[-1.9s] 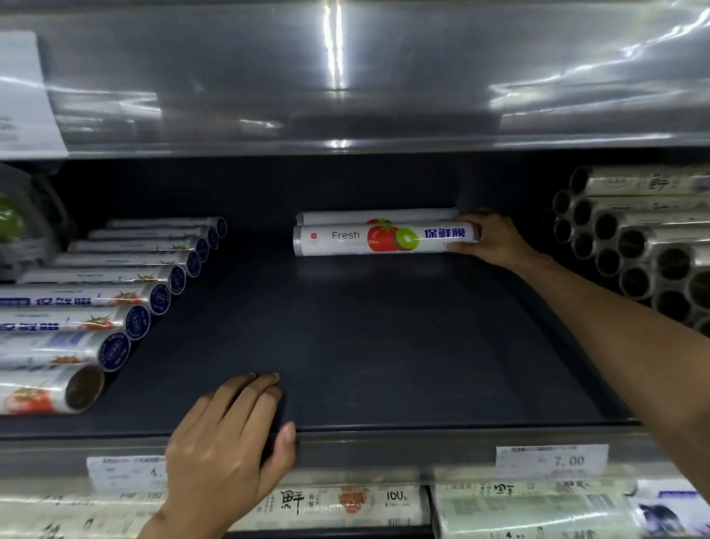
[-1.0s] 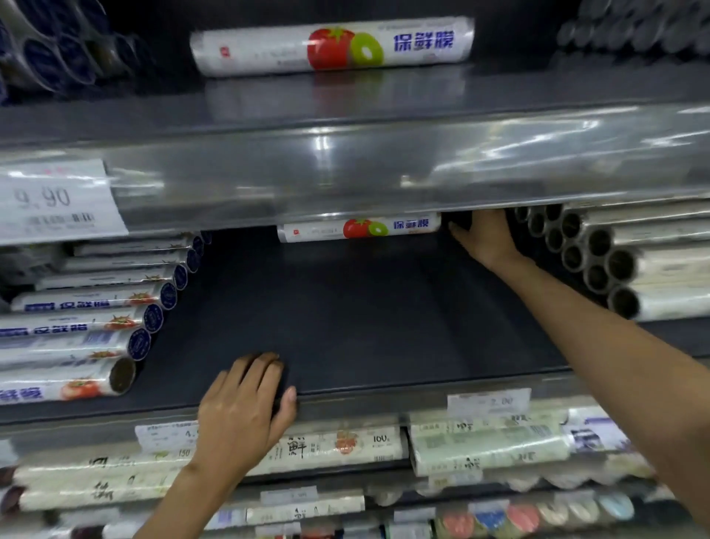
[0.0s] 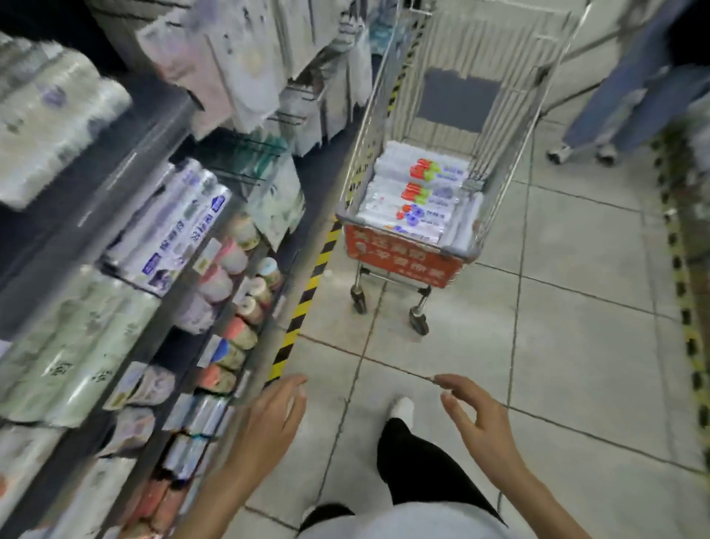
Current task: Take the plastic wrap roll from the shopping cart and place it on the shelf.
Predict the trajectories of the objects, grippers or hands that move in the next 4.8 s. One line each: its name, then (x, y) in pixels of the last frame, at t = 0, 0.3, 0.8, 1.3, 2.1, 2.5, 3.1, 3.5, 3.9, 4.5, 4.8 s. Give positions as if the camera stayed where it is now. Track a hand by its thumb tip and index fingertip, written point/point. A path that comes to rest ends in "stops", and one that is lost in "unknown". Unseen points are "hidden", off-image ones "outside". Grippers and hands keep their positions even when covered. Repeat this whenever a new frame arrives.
white plastic wrap roll with tomato and kiwi print: (419, 174) (419, 174) (419, 174) (419, 174) (415, 161) (404, 105) (202, 228) outside outside outside outside
white plastic wrap roll with tomato and kiwi print: (425, 165) (425, 165) (425, 165) (423, 164) (433, 130) (470, 92) (318, 122) (66, 393) outside outside outside
left hand: (302, 391)/(307, 384) (378, 272)/(377, 275) (408, 170)/(409, 172) (404, 179)/(407, 163) (408, 178)/(394, 178) (412, 115)/(408, 123) (255, 217)/(213, 222) outside outside outside outside
right hand: (438, 389)/(431, 379) (496, 300)/(488, 292) (465, 163)/(463, 164) (433, 166)/(439, 161) (443, 137)/(453, 140) (464, 95)/(459, 116) (372, 139)/(309, 177) (13, 532)/(68, 423) outside outside outside

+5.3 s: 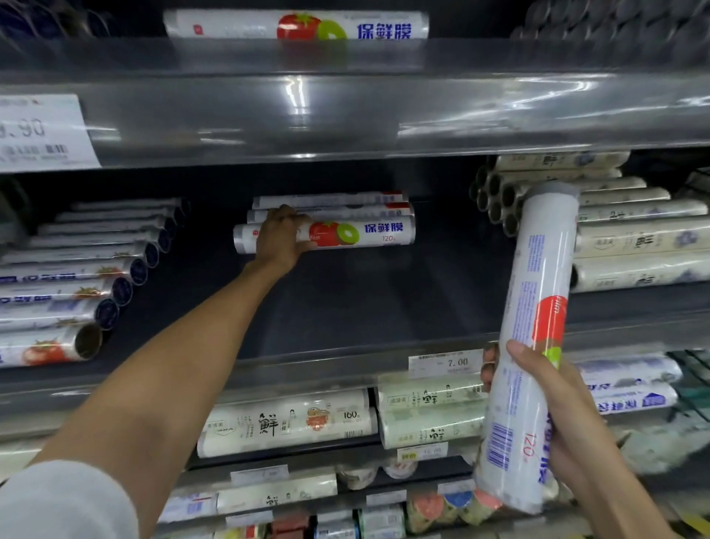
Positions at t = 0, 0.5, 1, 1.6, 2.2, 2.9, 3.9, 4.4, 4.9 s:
white plastic wrap roll with tomato and kiwi print: (325, 233) (324, 228) (327, 225) (329, 222) (322, 215) stops
white plastic wrap roll with tomato and kiwi print: (530, 347) (518, 342) (512, 338) (505, 342) (461, 306) (346, 256) (338, 240) stops
left hand: (314, 242)/(310, 220) (304, 236)/(309, 216) (307, 238)/(310, 212) (306, 223)/(306, 200) (255, 301)/(248, 287) (232, 326)/(226, 330) (233, 324)/(227, 332) (215, 257)/(225, 263) (251, 218)/(241, 221)
right hand: (502, 350)/(489, 343) (485, 341)/(477, 337) (489, 341)/(473, 336) (481, 342)/(465, 339) (430, 324)/(438, 313) (392, 278)/(389, 232) (405, 252)/(409, 223) (398, 235)/(409, 211) (405, 216)/(411, 216)

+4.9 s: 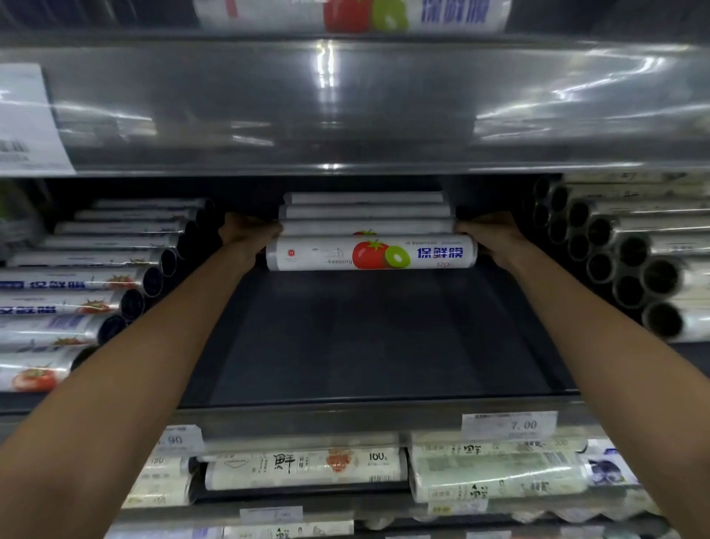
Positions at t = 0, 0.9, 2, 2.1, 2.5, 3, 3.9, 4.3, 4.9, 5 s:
left hand: (279, 226)/(268, 230) (298, 260)/(288, 231) (292, 261)/(280, 231) (292, 260)/(280, 230) (293, 260)/(281, 230) (292, 268)/(282, 237) (294, 267)/(283, 235) (293, 273)/(283, 242) (295, 267)/(289, 233) (294, 265)/(287, 231)
right hand: (453, 231)/(460, 232) (437, 211)/(439, 204) (455, 215)/(436, 197) (453, 210)/(436, 196) (458, 220)/(443, 192) (445, 206)/(441, 190) (438, 221)/(442, 218) (444, 219)/(446, 218) stops

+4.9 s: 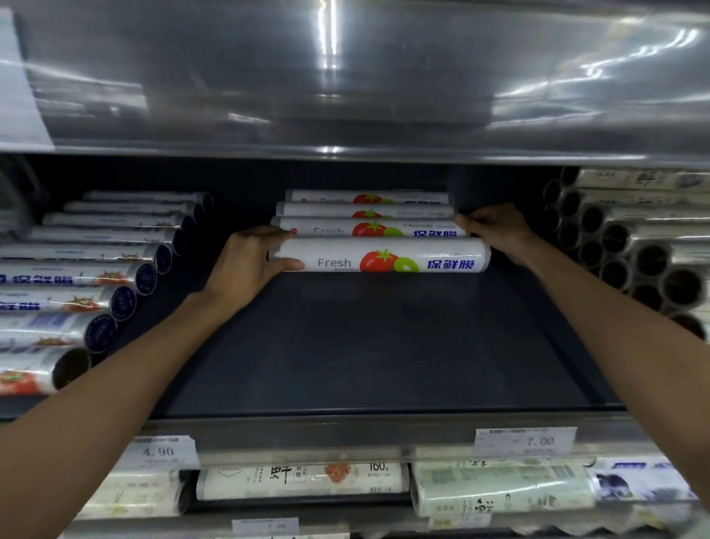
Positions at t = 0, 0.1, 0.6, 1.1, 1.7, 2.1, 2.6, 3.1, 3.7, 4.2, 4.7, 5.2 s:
left hand: (298, 267)/(292, 231) (297, 265)/(290, 229) (293, 250)/(270, 246) outside unknown
right hand: (454, 216)/(457, 224) (453, 216)/(457, 224) (521, 230)/(518, 225) unknown

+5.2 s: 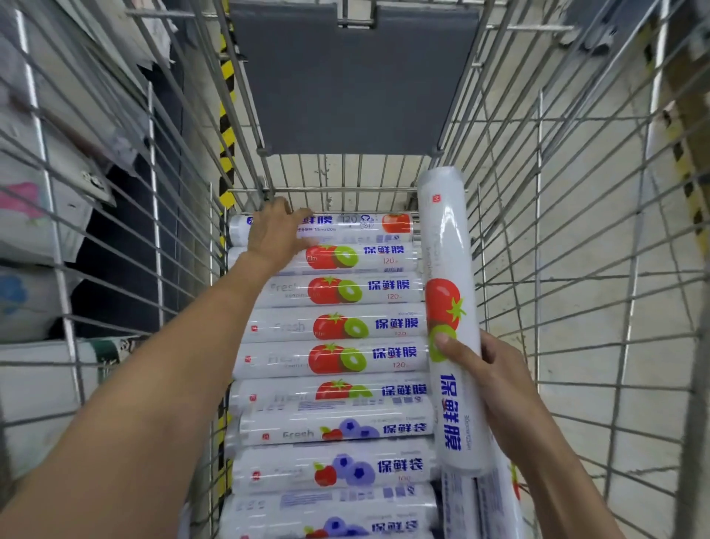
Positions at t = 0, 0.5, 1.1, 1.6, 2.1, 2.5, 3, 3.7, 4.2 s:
white plastic wrap roll with tomato and kiwi print: (454, 319) (462, 320) (472, 315) (479, 323) hidden hidden hidden hidden hidden
white plastic wrap roll with tomato and kiwi print: (324, 228) (332, 229) (364, 227) (377, 236) (217, 490) hidden hidden hidden hidden
left hand: (315, 237)/(302, 208) (294, 206)/(264, 211) (346, 231)/(307, 217) (370, 260)/(369, 215) unknown
right hand: (435, 340)/(430, 336) (445, 341)/(441, 338) (455, 336)/(449, 332) (460, 341)/(447, 336) unknown

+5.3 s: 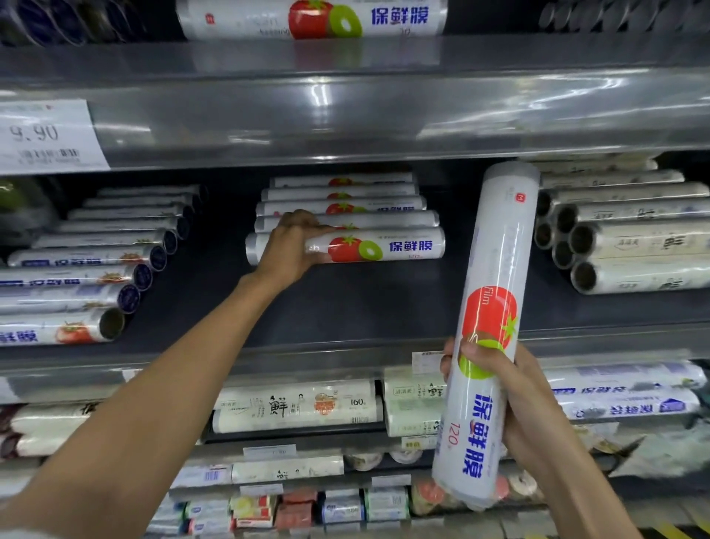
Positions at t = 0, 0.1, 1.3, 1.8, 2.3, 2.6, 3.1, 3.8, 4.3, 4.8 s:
white plastic wrap roll with tomato and kiwi print: (487, 333) (485, 335) (387, 280) (339, 274) (343, 270) (342, 267) (347, 268) (350, 267) (347, 267) (344, 260)
left hand: (332, 260)/(332, 230) (330, 259)/(330, 228) (246, 322)/(237, 319) (238, 334)/(230, 326) (234, 333)/(231, 326) (234, 332)/(232, 325) (234, 332)/(231, 324) (235, 330)/(231, 326) (234, 331)/(231, 326) (287, 375)/(293, 358)
right hand: (456, 362)/(447, 343) (458, 361)/(447, 343) (385, 309)/(388, 272) (361, 294)/(351, 250) (425, 284)/(433, 250) (424, 282)/(432, 246) (431, 280)/(434, 244) (432, 278)/(437, 243) (431, 280)/(435, 243) (510, 402)/(512, 378)

